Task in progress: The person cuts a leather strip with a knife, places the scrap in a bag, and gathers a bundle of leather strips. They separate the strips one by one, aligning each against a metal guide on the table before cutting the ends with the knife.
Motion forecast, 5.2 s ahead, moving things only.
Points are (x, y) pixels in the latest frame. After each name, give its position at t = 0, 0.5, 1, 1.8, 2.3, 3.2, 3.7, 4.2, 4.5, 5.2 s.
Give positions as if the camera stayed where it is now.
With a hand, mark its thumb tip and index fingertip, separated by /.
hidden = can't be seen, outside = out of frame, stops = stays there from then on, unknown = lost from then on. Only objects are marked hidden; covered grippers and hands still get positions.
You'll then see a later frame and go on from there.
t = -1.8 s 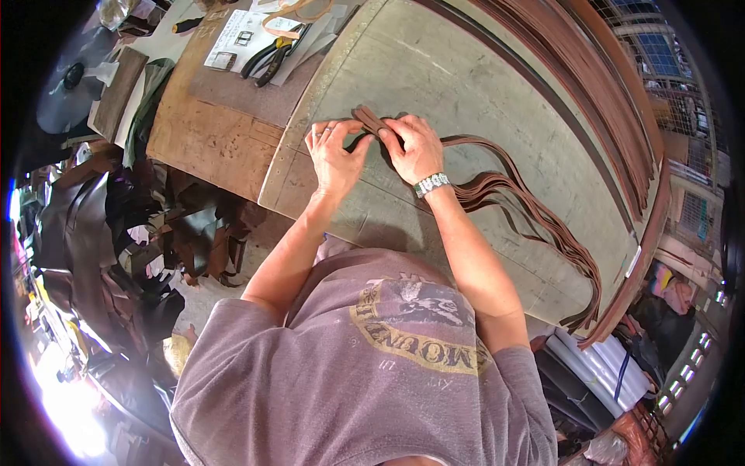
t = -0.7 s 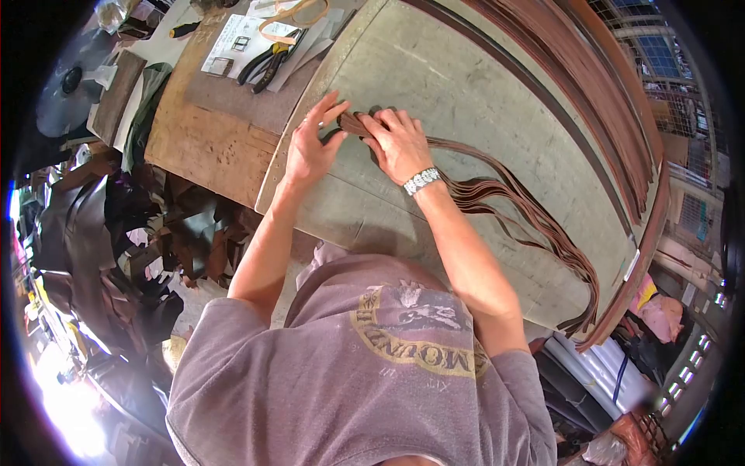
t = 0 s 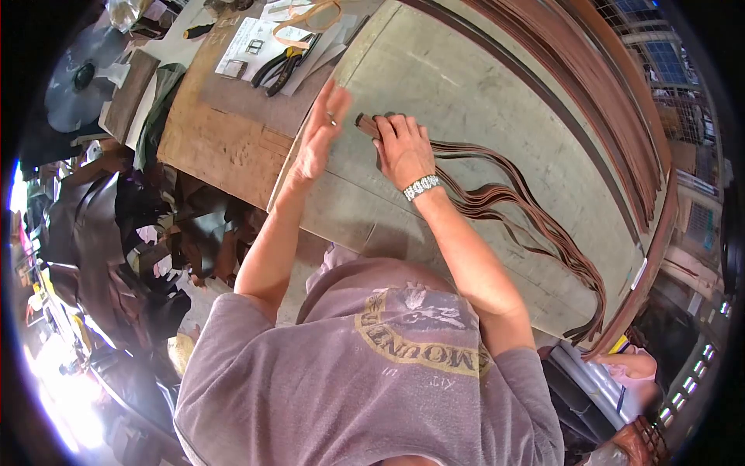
bundle of brown leather strips: (501, 192) (503, 196) (515, 211) (513, 220) (556, 266) (572, 264) (562, 258) (546, 245) stops
left hand: (351, 142)/(352, 91) (358, 146)/(374, 112) (342, 131)/(356, 114) (412, 166)/(421, 149) (393, 151)/(396, 131) (428, 153)/(409, 145) (423, 152)/(409, 146) (434, 159)/(417, 149) (433, 167)/(415, 151) (435, 185)/(420, 152)
right hand: (380, 141)/(378, 118) (385, 144)/(383, 127) (446, 185)/(453, 170) (531, 244)/(543, 236) (578, 294)/(587, 292) (605, 308)/(606, 312) (603, 304)/(611, 299) (549, 260)/(560, 244) (539, 255)/(548, 241) (514, 236)/(522, 220)

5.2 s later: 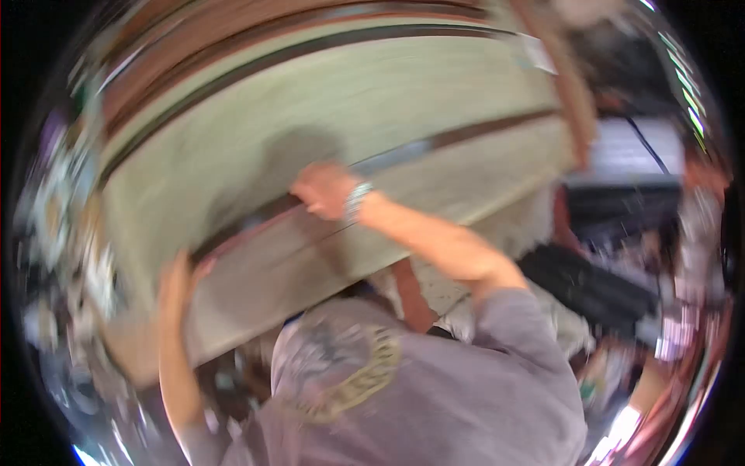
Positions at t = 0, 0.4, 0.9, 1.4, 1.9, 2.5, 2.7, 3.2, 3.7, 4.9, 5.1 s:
bundle of brown leather strips: (355, 172) (279, 206) (224, 238) (215, 246) (262, 216) (305, 191) (314, 187) (342, 177) (410, 150) (450, 143) (446, 144)
left hand: (211, 262)/(189, 252) (187, 281)/(176, 263) (161, 322)/(151, 303) (161, 312)/(147, 295) (155, 287)/(150, 287) (153, 283)/(153, 285) (152, 284)/(151, 285) (200, 238)/(186, 231) (331, 178)/(321, 182) (302, 191)/(297, 195) (303, 190)/(298, 195)
right hand: (307, 209)/(298, 190) (213, 261)/(198, 240) (167, 295)/(153, 276) (161, 292)/(152, 281) (176, 285)/(168, 269) (316, 205)/(313, 186) (347, 191)/(345, 171) (357, 186)/(355, 169) (451, 149)/(447, 134) (556, 115)/(548, 102) (551, 114)/(544, 106)

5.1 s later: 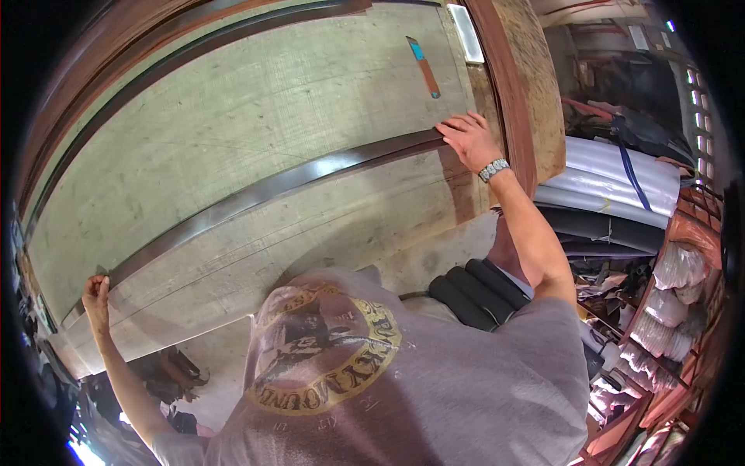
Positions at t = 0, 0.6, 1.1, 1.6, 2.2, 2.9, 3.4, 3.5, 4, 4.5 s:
bundle of brown leather strips: (241, 203) (236, 202) (240, 200) (238, 204) (229, 206) (109, 274) stops
single dark brown leather strip: (157, 70) (157, 70) (157, 70) (157, 70) (157, 70) (182, 53) (287, 220) (294, 219) (130, 296) (100, 296)
left hand: (104, 278)/(104, 281) (104, 277)/(103, 280) (104, 277)/(103, 280) (105, 278)/(103, 280) (101, 283)/(96, 282) (302, 29)/outside (122, 253)/(102, 250) (149, 272)/(127, 259) (100, 346)/(92, 323) (64, 342)/(67, 339)
right hand: (447, 140)/(437, 125) (464, 144)/(438, 125) (450, 145)/(444, 124) (453, 141)/(448, 125) (457, 145)/(453, 127) outside (461, 214)/(470, 206) (442, 214)/(456, 195) (250, 298)/(273, 296) (148, 287)/(158, 287)

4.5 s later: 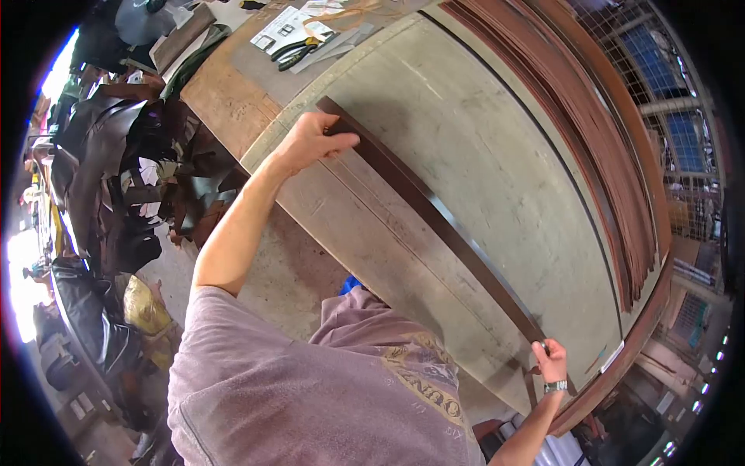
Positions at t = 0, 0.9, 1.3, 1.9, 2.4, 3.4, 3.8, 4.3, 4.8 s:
single dark brown leather strip: (448, 233) (425, 203) (452, 243) (485, 292) (482, 305) (515, 317) (544, 343) (548, 350) (551, 356)
left hand: (357, 143)/(348, 141) (327, 107)/(319, 97) (323, 101)/(318, 99) (297, 86)/(295, 87) (302, 83)/(296, 86) (464, 148)/(451, 130) (570, 387)/(572, 384) (567, 383)/(571, 382) (567, 392)/(572, 389)
right hand: (534, 344)/(539, 354) (517, 308)/(523, 314) (517, 309)/(519, 313) (557, 369)/(559, 372) (564, 382)/(565, 387) (564, 378)/(567, 384) (565, 379)/(566, 381) (574, 391)/(578, 388) (570, 393)/(576, 388)

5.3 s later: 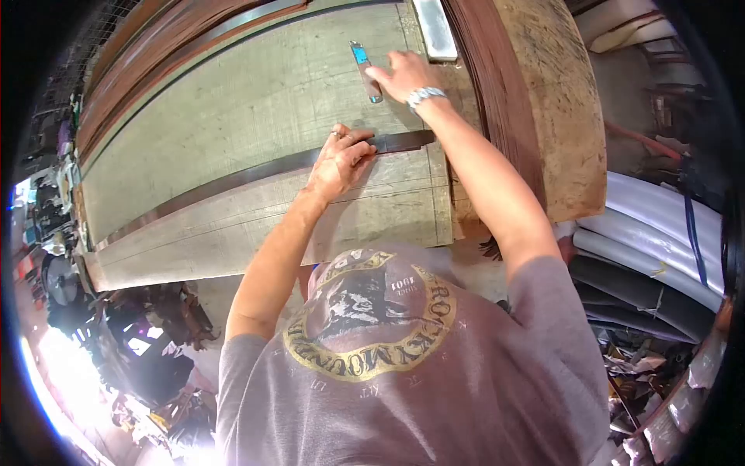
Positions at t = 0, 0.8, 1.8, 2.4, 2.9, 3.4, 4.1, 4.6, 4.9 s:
knife with blue tape and brown handle: (367, 72) (454, 126) (387, 163) (378, 138) (382, 144) (386, 148) (389, 153) stops
right hand: (371, 76)/(389, 63) (448, 138)/(447, 136) (393, 178)/(394, 158) (381, 150)/(390, 148) (387, 160)/(391, 155) (390, 165)/(395, 158) (394, 171)/(398, 167) (395, 171)/(399, 167) (394, 175)/(399, 173)

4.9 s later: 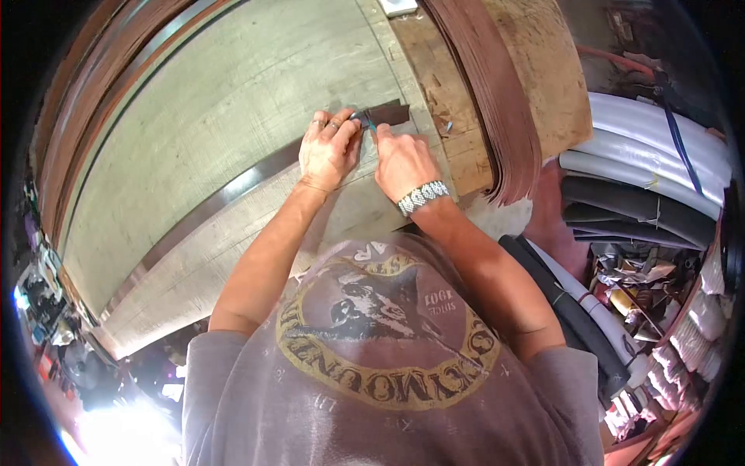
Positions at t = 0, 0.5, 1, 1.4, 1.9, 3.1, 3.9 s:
bundle of brown leather strips: (223, 196) (223, 196) (223, 196) (209, 205) (209, 204) (213, 204) (202, 213)
single dark brown leather strip: (218, 199) (218, 199) (218, 199) (206, 206) (206, 205) (211, 204) (199, 212)
knife with blue tape and brown handle: (374, 129) (373, 121) (378, 129) (391, 87) (388, 132) (377, 137) (367, 55)
left hand: (355, 133)/(357, 125) (357, 134)/(357, 127) (355, 138)/(357, 129) (353, 139)/(354, 112) (352, 135)/(339, 121) (343, 132)/(328, 124) (357, 127)/(330, 105)
right hand: (385, 150)/(390, 146) (386, 141)/(387, 136) (391, 145)/(389, 137) (401, 100)/(399, 94) (399, 154)/(399, 138) (389, 152)/(393, 149) (375, 158)/(375, 124)

